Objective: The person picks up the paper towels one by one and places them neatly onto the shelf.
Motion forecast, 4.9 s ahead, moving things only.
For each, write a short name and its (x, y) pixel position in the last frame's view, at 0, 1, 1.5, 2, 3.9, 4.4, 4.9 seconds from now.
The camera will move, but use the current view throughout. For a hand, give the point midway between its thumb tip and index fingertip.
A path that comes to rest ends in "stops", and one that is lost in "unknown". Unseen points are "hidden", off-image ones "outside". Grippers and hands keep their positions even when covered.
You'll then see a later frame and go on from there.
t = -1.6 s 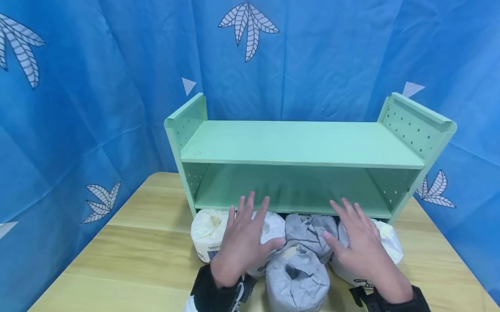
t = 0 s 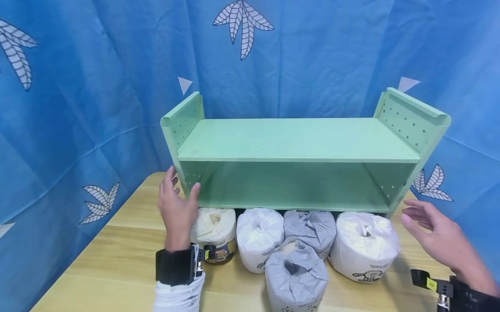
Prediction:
large white-wrapped paper roll: (364, 246) (364, 246) (364, 246) (363, 247) hidden hidden (374, 248)
right hand: (398, 210) (373, 234) (367, 238) (367, 240) unknown

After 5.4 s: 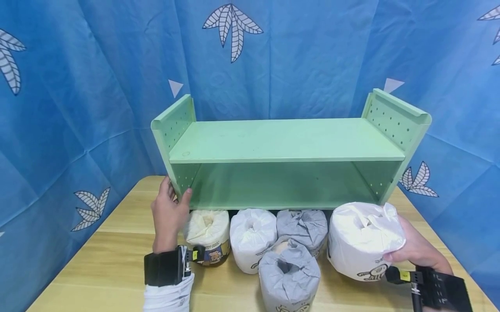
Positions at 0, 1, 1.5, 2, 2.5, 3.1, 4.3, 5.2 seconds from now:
large white-wrapped paper roll: (365, 240) (367, 234) (369, 231) (371, 227) (371, 226) (371, 223) (374, 214) (368, 203)
right hand: (373, 235) (377, 230) (380, 228) (384, 226) (381, 223) (382, 222) (387, 216) (376, 204)

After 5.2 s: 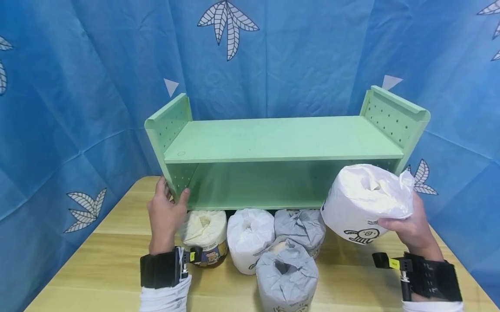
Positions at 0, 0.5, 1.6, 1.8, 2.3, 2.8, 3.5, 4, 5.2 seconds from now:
large white-wrapped paper roll: (366, 202) (364, 199) (354, 194) (352, 193) (343, 190) (338, 188) (333, 184) (329, 184) (327, 181)
right hand: (375, 203) (373, 200) (362, 191) (360, 189) (351, 185) (345, 182) (339, 177) (335, 173) (334, 166)

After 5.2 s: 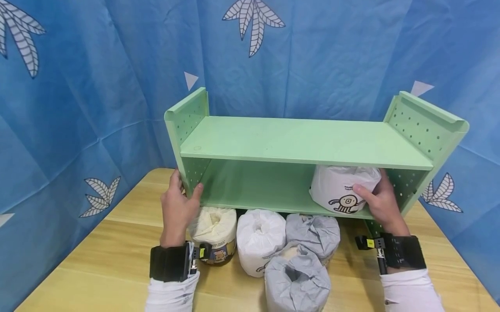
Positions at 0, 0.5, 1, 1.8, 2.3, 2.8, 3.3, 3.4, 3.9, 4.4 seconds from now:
right hand: (354, 173) (356, 176) (362, 177) (356, 195) (355, 211) (334, 235) (325, 231) (324, 231) (318, 231) (317, 231)

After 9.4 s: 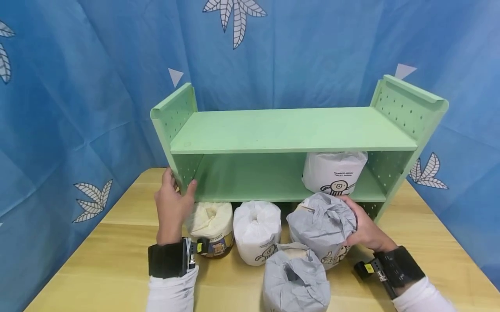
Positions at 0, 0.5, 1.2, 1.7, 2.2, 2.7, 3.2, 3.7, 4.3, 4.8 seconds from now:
gray-wrapped paper roll: (322, 229) (322, 227) (323, 228) (324, 227) (324, 227) (324, 227) (326, 227) (329, 223) (331, 217) (328, 213)
right hand: (331, 221) (332, 221) (332, 220) (333, 220) (334, 219) (334, 218) (336, 217) (340, 215) (342, 208) (339, 203)

